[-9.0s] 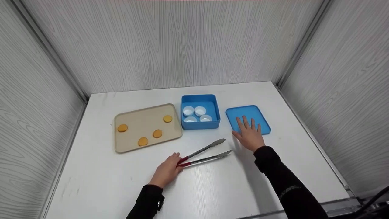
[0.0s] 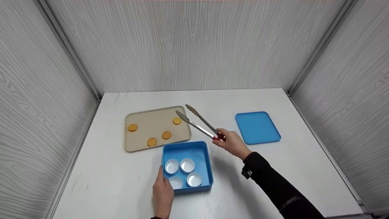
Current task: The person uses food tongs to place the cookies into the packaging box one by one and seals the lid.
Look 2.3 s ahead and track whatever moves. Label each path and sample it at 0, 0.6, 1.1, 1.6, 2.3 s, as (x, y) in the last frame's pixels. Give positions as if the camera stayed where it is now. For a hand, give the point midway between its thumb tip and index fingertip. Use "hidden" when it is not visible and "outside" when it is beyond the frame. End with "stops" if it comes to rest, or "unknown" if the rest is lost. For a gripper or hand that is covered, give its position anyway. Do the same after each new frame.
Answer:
metal tongs with red handles: (205, 127) (200, 131) (198, 132) (194, 132) (196, 129)
right hand: (211, 134) (204, 138) (202, 139) (197, 136) (201, 135)

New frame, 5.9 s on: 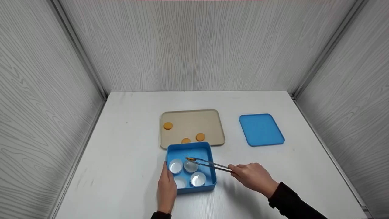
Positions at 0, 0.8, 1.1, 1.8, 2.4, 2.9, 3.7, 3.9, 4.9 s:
metal tongs with red handles: (216, 166) (217, 167) (217, 167) (223, 163) (228, 142) (227, 142) (224, 145) stops
right hand: (228, 169) (227, 170) (228, 169) (231, 164) (237, 148) (235, 149) (233, 151) stops

